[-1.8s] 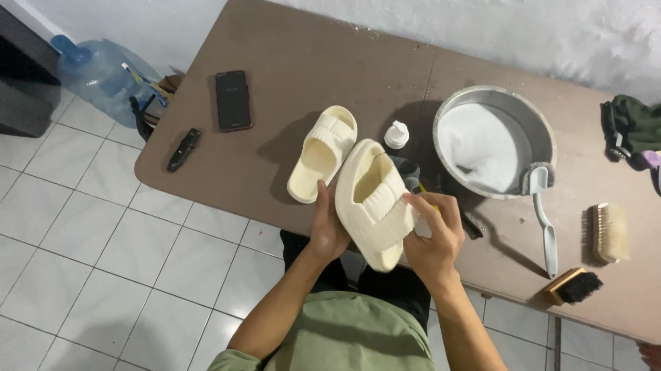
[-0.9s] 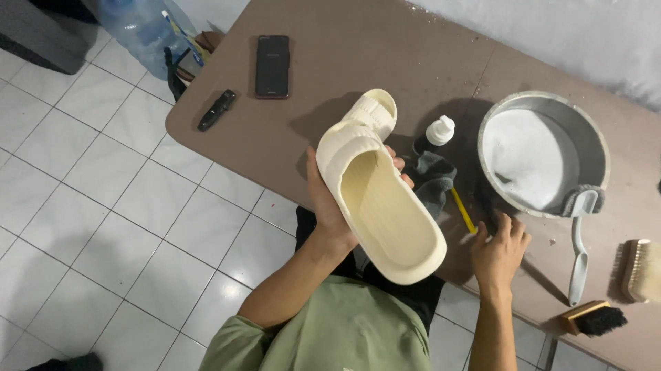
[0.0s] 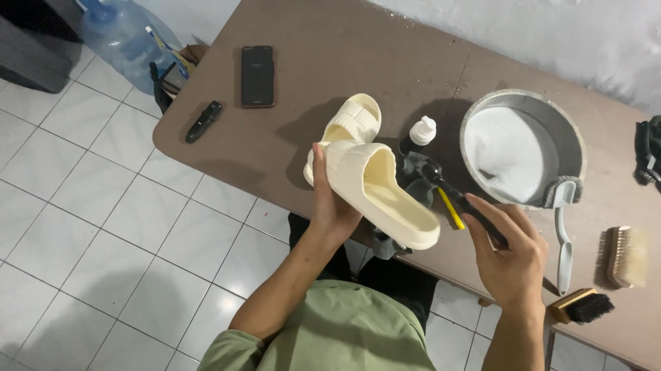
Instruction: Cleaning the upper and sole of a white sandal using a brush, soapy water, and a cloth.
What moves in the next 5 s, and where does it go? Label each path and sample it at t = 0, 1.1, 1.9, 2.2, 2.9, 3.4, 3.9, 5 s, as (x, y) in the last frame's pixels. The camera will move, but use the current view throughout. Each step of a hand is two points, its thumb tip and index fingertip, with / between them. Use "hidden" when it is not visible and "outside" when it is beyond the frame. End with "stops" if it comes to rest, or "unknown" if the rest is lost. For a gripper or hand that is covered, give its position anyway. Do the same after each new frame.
cream-white slide sandal: (372, 191) (379, 196) (366, 189) (353, 180) (326, 169) (315, 167) (343, 179) (319, 171)
small black handled brush: (465, 204) (429, 182) (426, 185) (425, 186) (426, 180) (449, 196) (448, 190) (492, 210)
left hand: (313, 145)/(360, 139) (348, 144)/(360, 152) (357, 153)/(375, 157) (335, 143)/(361, 150) (308, 139)/(328, 138) (289, 142)/(314, 134) (321, 147)/(352, 144) (310, 143)/(333, 138)
right hand: (468, 217)/(471, 196) (416, 195)/(403, 191) (409, 210)/(397, 201) (405, 210)/(391, 197) (406, 211)/(391, 196) (425, 220)/(414, 210) (418, 217)/(403, 207) (449, 219)/(451, 202)

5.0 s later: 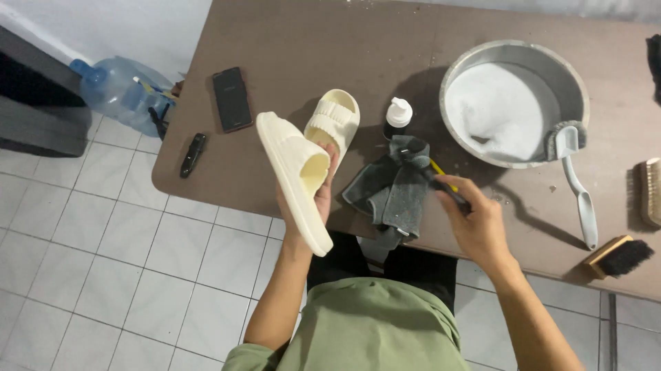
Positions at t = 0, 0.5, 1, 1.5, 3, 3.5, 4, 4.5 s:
cream-white slide sandal: (295, 180) (316, 180) (342, 185) (360, 191) (386, 200) (357, 228) (380, 179) (373, 186)
dark gray cloth: (393, 190) (394, 185) (383, 166) hidden (387, 151) (389, 162) (387, 184) (384, 227)
left hand: (279, 156)/(303, 145) (290, 156)/(322, 143) (318, 155)/(355, 150) (331, 169)/(349, 165) (392, 246)/(361, 147) (376, 235)/(331, 171) (389, 234)/(349, 143) (388, 222)/(368, 151)
right hand: (438, 198)/(438, 179) (399, 205)/(422, 184) (373, 183)/(372, 173) (366, 217)/(354, 190) (391, 194)/(400, 178) (414, 206)/(409, 194) (353, 259)/(379, 226) (443, 149)/(391, 190)

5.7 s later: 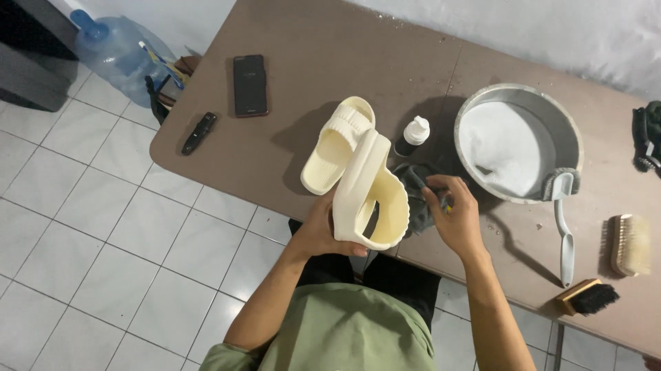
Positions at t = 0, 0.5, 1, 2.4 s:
cream-white slide sandal: (368, 193) (356, 183) (361, 181) (410, 207)
dark gray cloth: (418, 196) (421, 177) stops
left hand: (368, 255)/(370, 188) (363, 245)/(361, 185) (386, 232)/(379, 169) (395, 238)/(412, 192)
right hand: (425, 191)/(429, 183) (455, 197)/(461, 191) (501, 222)/(504, 221) (442, 243)/(407, 226)

